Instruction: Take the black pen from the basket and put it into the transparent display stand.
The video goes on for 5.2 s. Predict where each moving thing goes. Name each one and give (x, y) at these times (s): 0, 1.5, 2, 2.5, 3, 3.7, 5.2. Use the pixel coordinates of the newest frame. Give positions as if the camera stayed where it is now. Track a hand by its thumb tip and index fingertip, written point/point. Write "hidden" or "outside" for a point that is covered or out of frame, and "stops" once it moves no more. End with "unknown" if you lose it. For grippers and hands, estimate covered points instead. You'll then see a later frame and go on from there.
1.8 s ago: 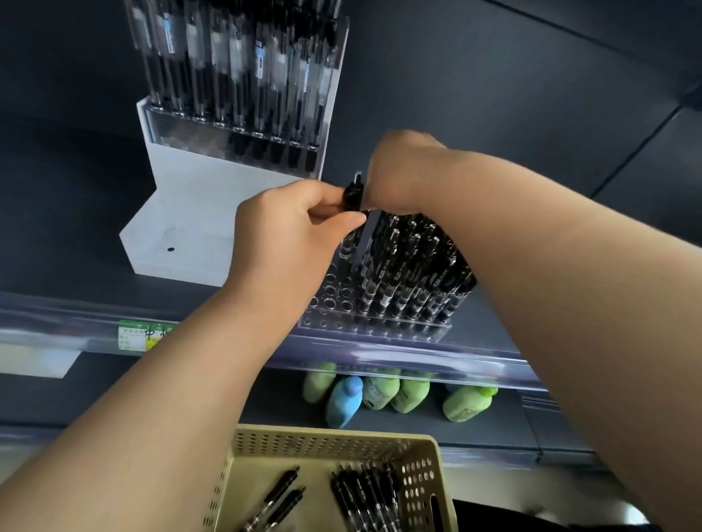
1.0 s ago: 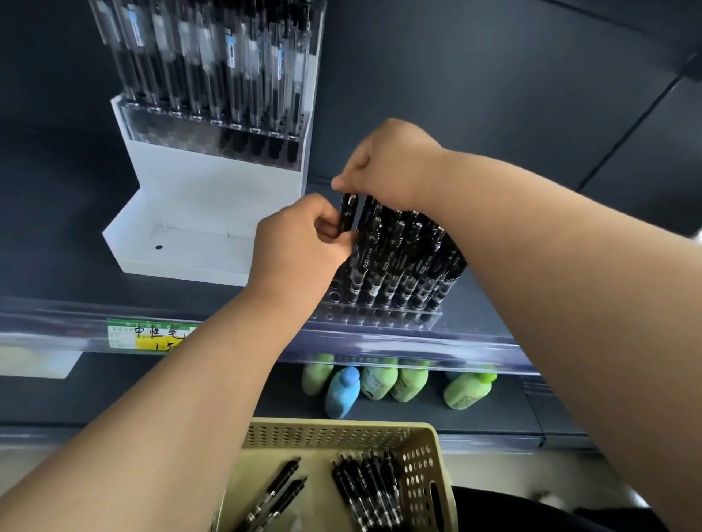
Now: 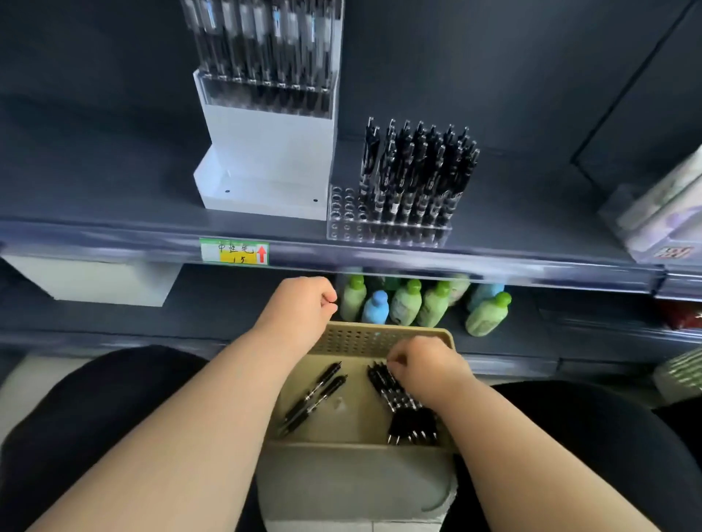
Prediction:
black pen: (314, 405) (339, 364) (359, 314) (341, 147) (332, 143) (343, 137) (369, 172)
black pen: hidden (363, 360) (385, 333) (408, 136) (371, 149) (374, 156) hidden
left hand: (332, 303)/(336, 300) (333, 372)/(327, 365) (369, 310)/(363, 287) (346, 142)/(334, 88) (336, 132)/(343, 114) (351, 141)/(346, 109) (368, 178)/(371, 150)
right hand: (399, 363)/(391, 367) (357, 364)/(366, 355) (384, 314)/(385, 328) (425, 103)/(451, 62) (383, 115)/(377, 96) (373, 132)/(380, 115) (374, 126)/(376, 122)

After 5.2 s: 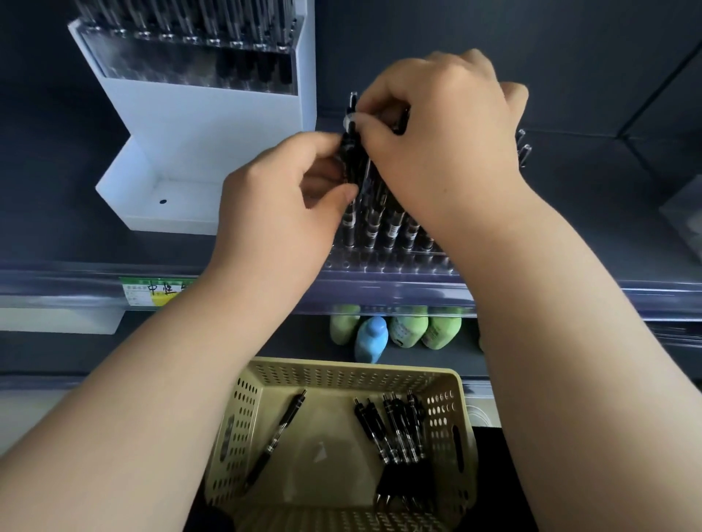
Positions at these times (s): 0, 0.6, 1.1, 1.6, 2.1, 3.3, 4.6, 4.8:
black pen: (350, 186) (352, 196) (353, 209) (353, 209) (353, 209) (353, 209) hidden hidden
black pen: (275, 439) (275, 439) (275, 439) (274, 439) (273, 440) (315, 404) (295, 106) (299, 122)
black pen: hidden hidden hidden hidden (364, 431) (396, 414) (349, 54) (349, 89)
left hand: (351, 186)/(355, 142) (352, 193)/(352, 175) (306, 275)/(315, 241) (301, 474)/(324, 421) (310, 448)/(333, 411) (318, 426)/(308, 379) (313, 95)/(315, 70) (316, 113)/(319, 77)
right hand: (356, 101)/(361, 94) (371, 80)/(363, 92) (413, 274)/(405, 281) (373, 485)/(366, 477) (380, 450)/(367, 444) (380, 430)/(386, 408) (335, 34)/(331, 13) (345, 67)/(329, 31)

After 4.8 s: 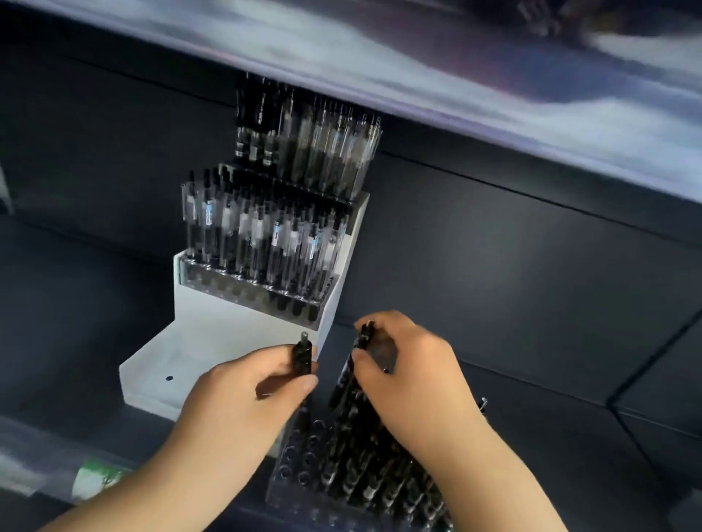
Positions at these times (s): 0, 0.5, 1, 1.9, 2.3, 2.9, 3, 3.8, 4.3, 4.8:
black pen: (304, 378) (311, 398) (308, 405) (308, 406) (319, 402) stops
black pen: (350, 367) (338, 361) (336, 369) (324, 369) hidden hidden hidden hidden hidden hidden
left hand: (319, 379)/(328, 359) (323, 394)/(338, 390) (320, 394)/(326, 375) (321, 407)/(323, 389) (327, 409)/(328, 388) (320, 412)/(317, 390) (318, 409)/(315, 379) outside outside outside
right hand: (351, 350)/(346, 321) (345, 348)/(336, 322) (340, 348)/(333, 332) (343, 357)/(319, 338) (342, 353)/(322, 365) (347, 354)/(341, 342) (355, 353)/(349, 339) outside outside outside

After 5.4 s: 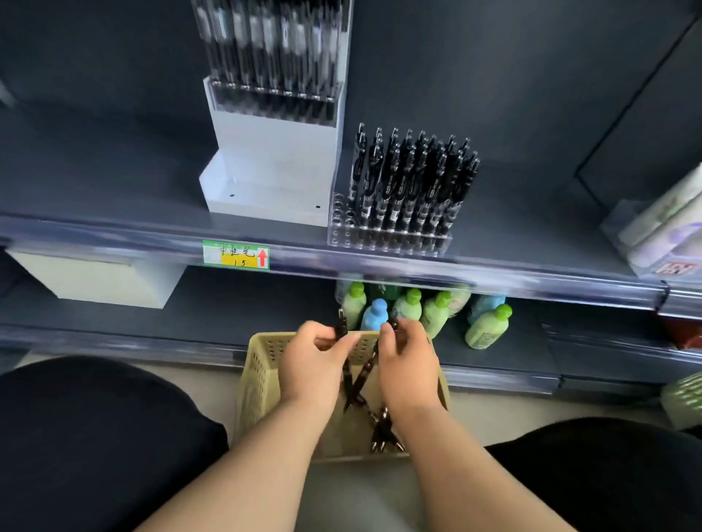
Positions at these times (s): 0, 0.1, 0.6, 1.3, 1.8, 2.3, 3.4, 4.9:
black pen: (344, 356) (345, 329) (331, 166) (341, 179) (343, 173) (354, 189) (353, 193) (339, 188)
black pen: (370, 364) (375, 335) (394, 128) (358, 132) (363, 156) hidden hidden hidden
left hand: (357, 330)/(339, 336) (360, 302)/(341, 307) (358, 124)/(333, 125) (365, 139)/(336, 139) (362, 135)/(335, 139) (372, 157)/(349, 161) (366, 178)/(341, 173) (375, 380)/(370, 393)
right hand: (387, 321)/(390, 313) (395, 296)/(397, 289) (415, 80)/(419, 78) (355, 103)/(351, 92) (357, 122)/(351, 119) (364, 124)/(356, 134) (395, 131)/(384, 121) (395, 372)/(400, 370)

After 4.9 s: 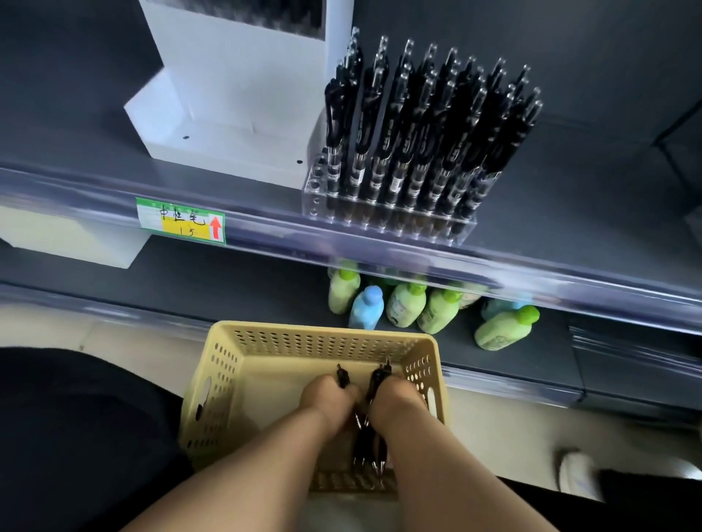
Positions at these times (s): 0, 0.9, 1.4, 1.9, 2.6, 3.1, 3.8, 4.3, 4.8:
black pen: (348, 389) (224, 171) outside (284, 26) (312, 85) (319, 82) (315, 95) stops
black pen: (376, 386) (356, 241) outside (328, 41) hidden hidden hidden hidden hidden
left hand: (357, 385)/(351, 397) (247, 150)/(252, 119) outside (301, 50)/(308, 6) (319, 93)/(320, 70) (322, 88)/(324, 76) (316, 91)/(307, 94) (261, 207)/(271, 220) (352, 401)/(361, 409)
right hand: (381, 381)/(390, 375) (393, 213)/(393, 201) outside (317, 18)/(307, 5) (319, 33)/(308, 50) (330, 17)/(327, 43) outside/(331, 24) (380, 304)/(362, 294) (390, 417)/(389, 414)

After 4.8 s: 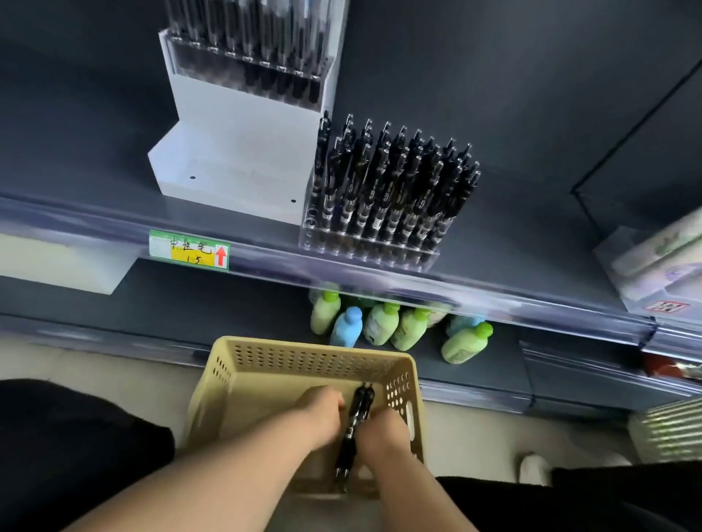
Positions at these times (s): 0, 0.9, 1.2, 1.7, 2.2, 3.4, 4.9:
black pen: (349, 432) (334, 374) (301, 238) (300, 144) (304, 140) (314, 179) (317, 189)
black pen: (356, 434) (355, 367) (401, 241) outside (331, 102) hidden hidden
left hand: (338, 413)/(345, 421) (336, 369)/(345, 363) (320, 249)/(310, 248) (326, 142)/(305, 118) (327, 132)/(300, 105) (340, 175)/(322, 150) (264, 184)/(280, 162)
right hand: (371, 424)/(370, 424) (352, 361)/(358, 359) (384, 242)/(364, 220) outside (331, 81)/(328, 66) (309, 121)/(313, 130) (313, 112)/(323, 96)

